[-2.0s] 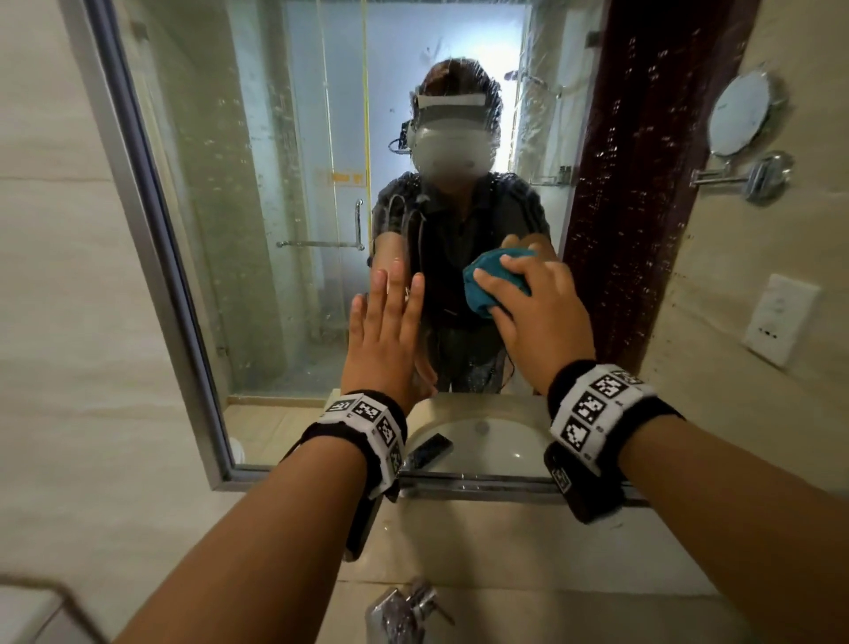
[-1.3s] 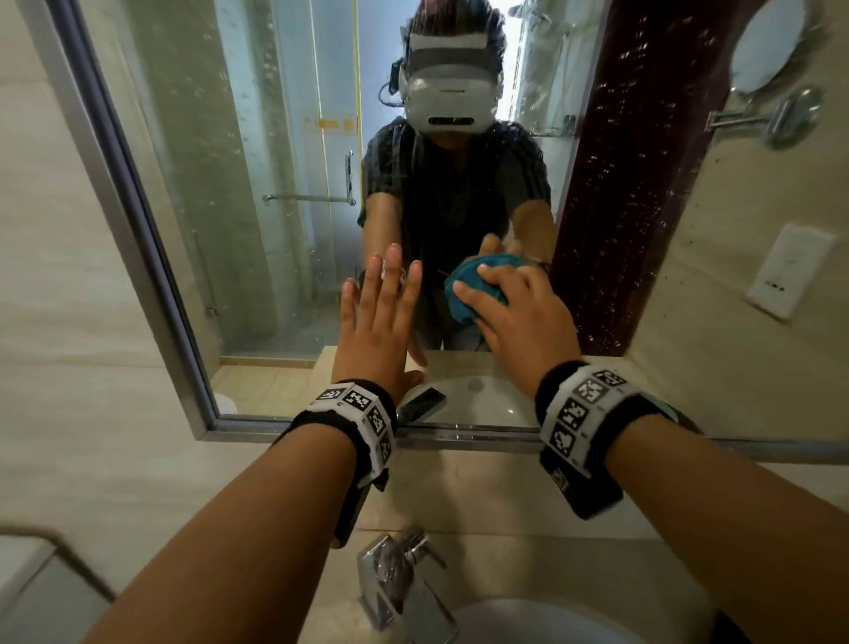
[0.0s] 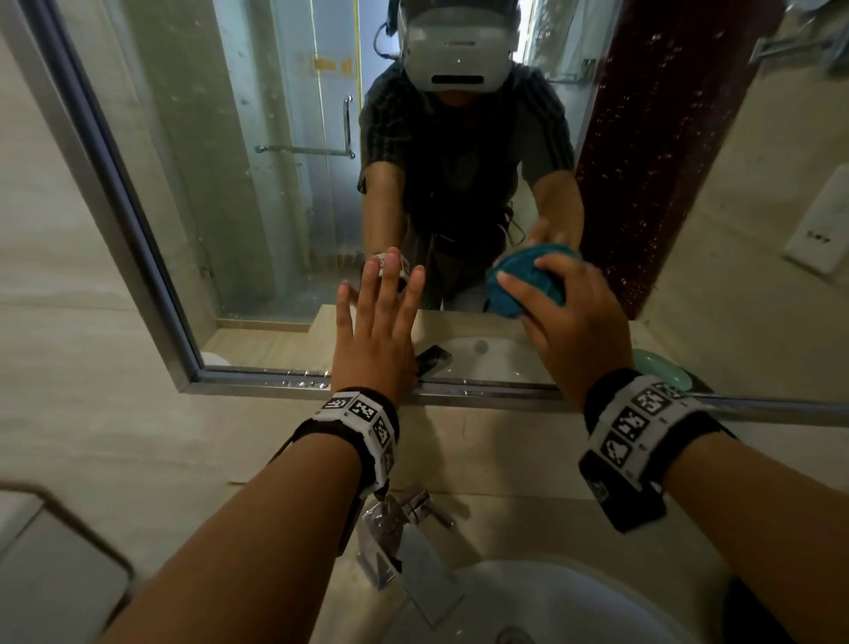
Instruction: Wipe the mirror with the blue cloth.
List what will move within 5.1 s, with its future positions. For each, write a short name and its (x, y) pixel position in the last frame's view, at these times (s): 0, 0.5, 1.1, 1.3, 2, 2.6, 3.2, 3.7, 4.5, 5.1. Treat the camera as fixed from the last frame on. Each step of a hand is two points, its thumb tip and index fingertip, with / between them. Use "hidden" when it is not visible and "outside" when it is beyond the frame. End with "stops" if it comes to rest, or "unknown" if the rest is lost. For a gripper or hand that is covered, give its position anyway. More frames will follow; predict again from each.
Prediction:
blue cloth: (528, 277) (480, 371) (487, 382) (513, 370) outside outside outside outside outside outside
left hand: (419, 361)/(408, 266) (426, 365)/(405, 272) (424, 371)/(408, 275) (421, 379)/(410, 278) outside outside outside outside outside outside
right hand: (522, 310)/(514, 271) (494, 405)/(466, 368) (505, 429)/(477, 388) (540, 418)/(505, 379) outside outside outside outside outside outside

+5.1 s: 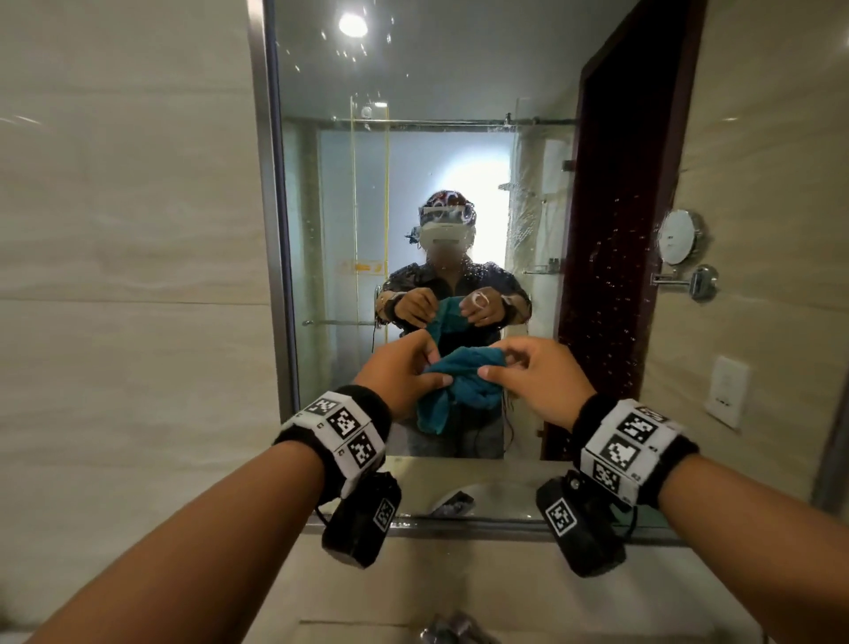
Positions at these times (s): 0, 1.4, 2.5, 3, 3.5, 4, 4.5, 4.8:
blue cloth: (460, 381) (373, 334) (340, 152) (336, 99) (321, 90) (309, 66) (312, 37) (356, 44)
left hand: (448, 374)/(436, 364) (372, 351)/(375, 305) (344, 170)/(352, 138) (346, 137)/(342, 72) (335, 118)/(326, 59) (304, 92)/(310, 32) (327, 80)/(318, 9) (357, 76)/(371, 21)
right hand: (478, 369)/(476, 357) (385, 348)/(388, 319) (391, 187)/(408, 104) (394, 185)/(407, 101) (372, 140)/(393, 59) stops

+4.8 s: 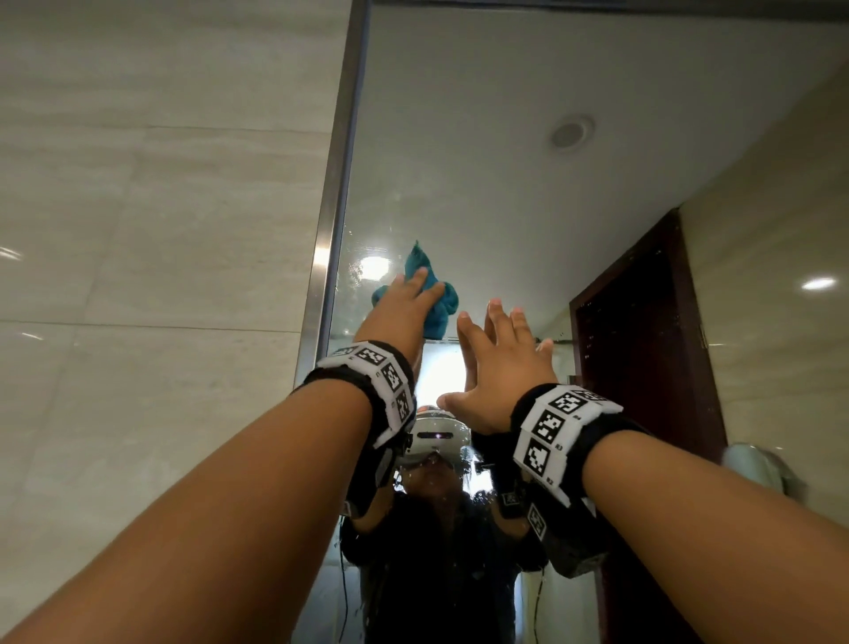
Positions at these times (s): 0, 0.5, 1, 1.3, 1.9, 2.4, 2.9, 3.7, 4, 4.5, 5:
blue cloth: (421, 292) (448, 275) (441, 335) (487, 412) (460, 430) (414, 476) (376, 452) (361, 440) (397, 565) (462, 530) (428, 474)
left hand: (418, 321)/(438, 273) (449, 300)/(464, 255) (437, 360)/(461, 314) (480, 456)/(517, 393) (457, 482)/(483, 408) (419, 519)/(442, 442) (384, 493)/(395, 413) (367, 485)/(376, 405) (402, 616)/(424, 525) (464, 580)/(485, 508) (436, 522)/(453, 444)
right hand: (437, 397)/(463, 309) (437, 396)/(463, 309) (510, 448)/(555, 342) (519, 461)/(575, 360) (521, 458)/(577, 360) (461, 554)/(481, 422) (459, 553)/(482, 421) (462, 559)/(483, 425) (460, 570)/(494, 449) outside/(509, 489) outside/(506, 490)

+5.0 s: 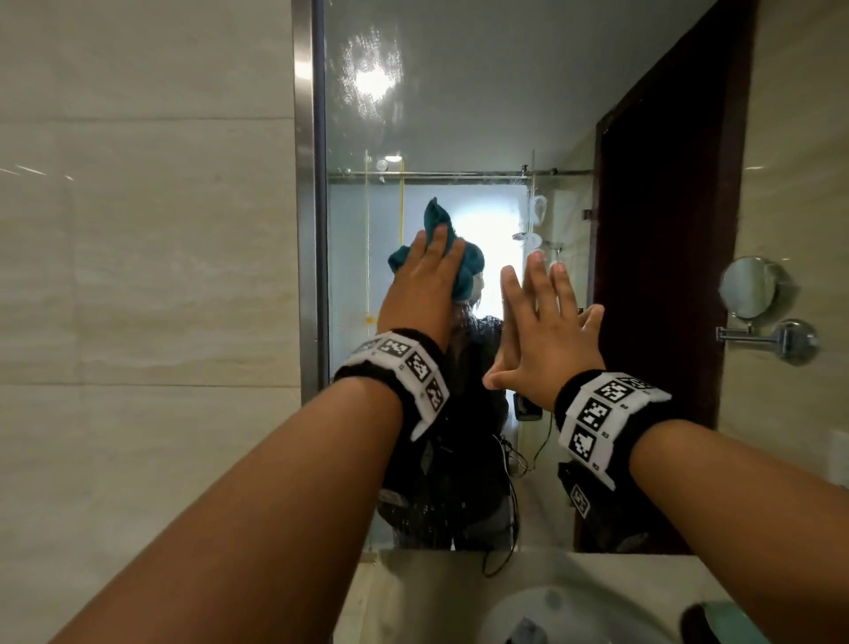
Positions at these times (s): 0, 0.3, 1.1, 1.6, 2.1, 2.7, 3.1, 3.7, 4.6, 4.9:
blue cloth: (438, 256) (475, 352) (382, 376) (402, 415) (373, 382) (426, 400) (471, 475) (469, 510) (394, 488) (373, 445)
left hand: (446, 297)/(461, 228) (476, 392)/(499, 340) (373, 420)/(397, 352) (388, 461)/(423, 403) (364, 423)/(387, 355) (424, 434)/(447, 371) (458, 509)/(497, 471) (454, 545)/(495, 508) (362, 554)/(409, 491) (358, 514)/(387, 443)
right hand: (482, 385)/(510, 266) (486, 372)/(514, 266) (443, 440)/(455, 329) (445, 441)/(454, 330) (444, 444)/(455, 331) (502, 498)/(513, 385) (500, 495)/(516, 388) (501, 495)/(514, 395) (449, 534)/(474, 425) (449, 536)/(475, 427)

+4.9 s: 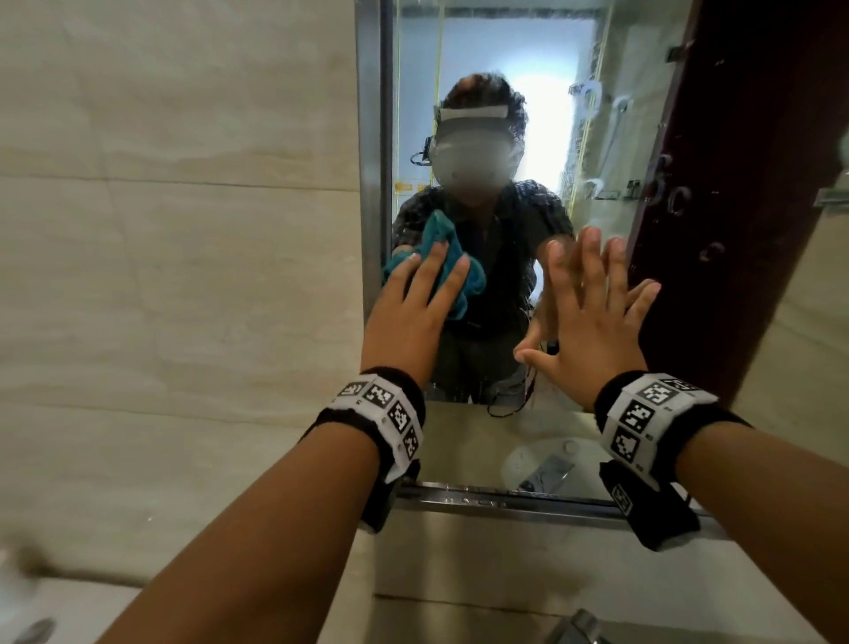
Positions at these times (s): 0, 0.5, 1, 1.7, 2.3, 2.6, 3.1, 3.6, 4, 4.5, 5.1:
blue cloth: (436, 266) (443, 299) (442, 343) (476, 393) (495, 426) (489, 396) (462, 452) (445, 428) (488, 481) (481, 466) (537, 430)
left hand: (419, 336)/(453, 263) (409, 364)/(455, 306) (411, 410)/(460, 354) (457, 432)/(507, 398) (478, 466)/(519, 433) (466, 450)/(504, 410) (428, 483)/(486, 463) (410, 490)/(462, 435) (464, 527)/(517, 498) (446, 519)/(497, 479) (509, 481)/(552, 445)
right hand: (514, 361)/(560, 246) (515, 361)/(558, 247) (519, 367)/(548, 265) (555, 438)/(550, 345) (554, 443)/(559, 357) (551, 441)/(563, 366) (544, 471)/(558, 386) (541, 475)/(554, 392) (547, 472)/(554, 395) (571, 462)/(561, 398) (632, 402)/(634, 316)

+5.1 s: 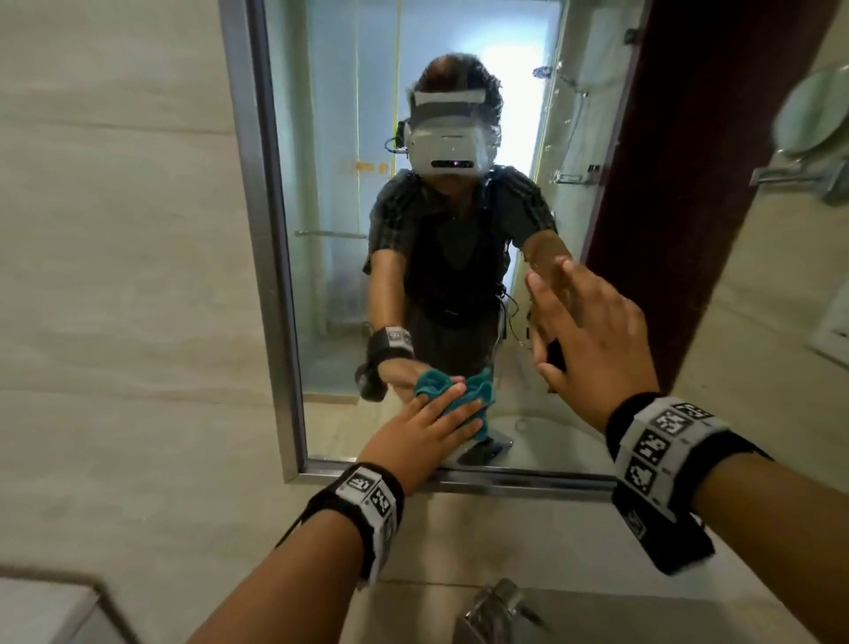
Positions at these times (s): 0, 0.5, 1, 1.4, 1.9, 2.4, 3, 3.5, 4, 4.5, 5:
blue cloth: (458, 400) (454, 163) (481, 35) (556, 192) outside (558, 274) (619, 492) (711, 623) outside outside outside
left hand: (428, 451)/(472, 415) (450, 234)/(483, 132) (493, 93)/outside (539, 242)/(594, 188) (554, 65)/outside (541, 317)/(569, 299) (629, 501)/(602, 466) (678, 638)/(662, 588) outside/(755, 614) outside outside
right hand: (544, 366)/(542, 276) (547, 304)/(578, 165) (605, 236)/(658, 89) (610, 231)/(676, 82) (609, 237)/(673, 92) (620, 280)/(640, 187) (636, 520)/(614, 477) (737, 561)/(736, 571) (795, 613)/(790, 598) outside outside

